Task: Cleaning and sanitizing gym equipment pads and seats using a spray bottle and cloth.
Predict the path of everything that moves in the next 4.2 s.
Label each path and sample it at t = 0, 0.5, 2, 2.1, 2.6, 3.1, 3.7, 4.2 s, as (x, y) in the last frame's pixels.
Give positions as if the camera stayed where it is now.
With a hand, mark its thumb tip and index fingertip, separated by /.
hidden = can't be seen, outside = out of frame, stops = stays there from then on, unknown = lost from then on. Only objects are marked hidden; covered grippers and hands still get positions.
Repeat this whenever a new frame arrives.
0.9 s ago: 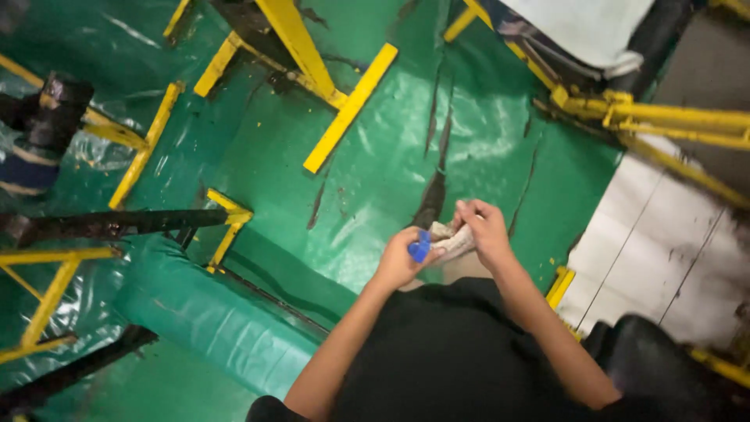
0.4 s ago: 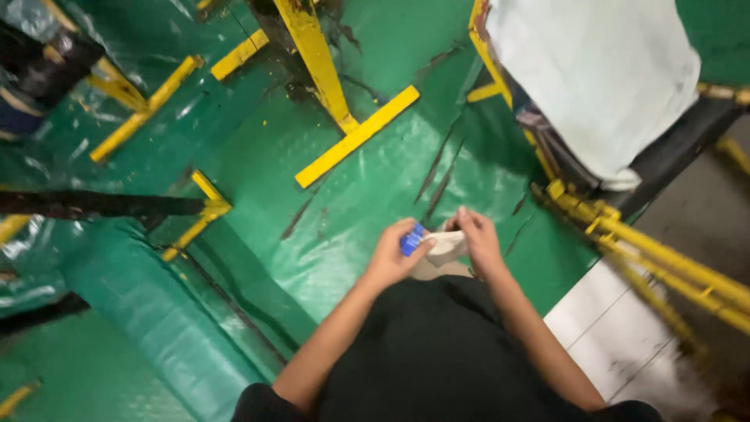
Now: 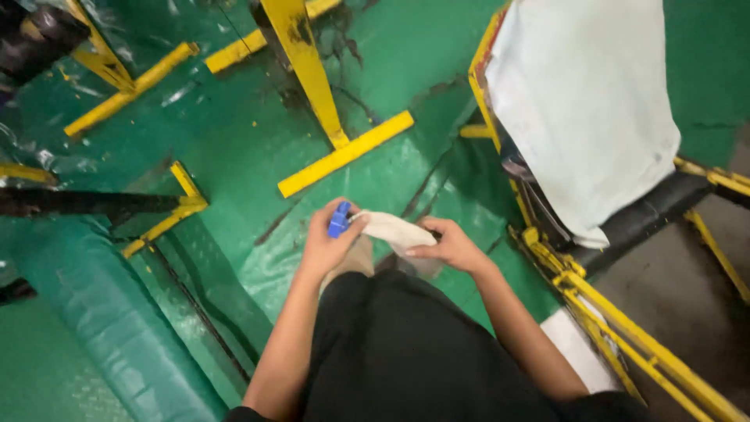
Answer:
spray bottle with blue trigger: (341, 222) (341, 127) outside outside outside outside outside outside
beige cleaning cloth: (398, 233) (400, 136) outside outside outside outside outside outside
left hand: (367, 219)/(358, 219) (362, 132)/(360, 128) outside outside outside outside outside outside
right hand: (411, 253)/(416, 242) (418, 146)/(422, 131) outside outside outside outside outside outside

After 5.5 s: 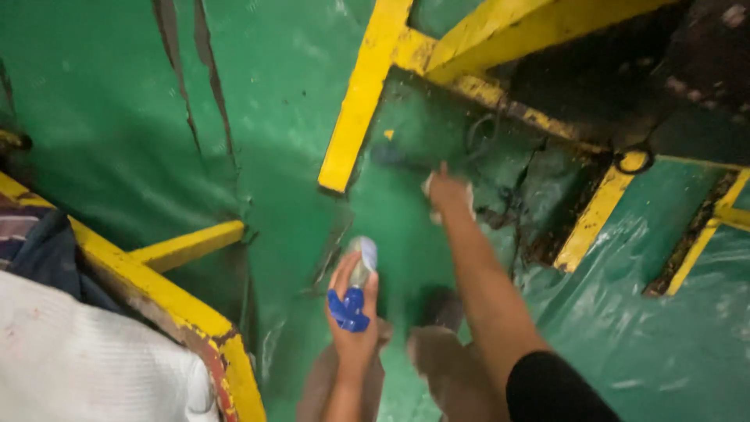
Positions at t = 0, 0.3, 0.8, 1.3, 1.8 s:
spray bottle with blue trigger: (354, 293) (368, 311) (373, 343) outside outside
beige cleaning cloth: (450, 197) (475, 235) (471, 272) outside hidden
small dark tool with blue end: (402, 162) (418, 232) (421, 258) outside hidden
left hand: (368, 278)/(355, 258) (388, 295)/(374, 274) (398, 331)/(383, 308) outside outside
right hand: (430, 200)/(433, 184) (442, 227)/(455, 197) (451, 285)/(446, 265) outside unknown

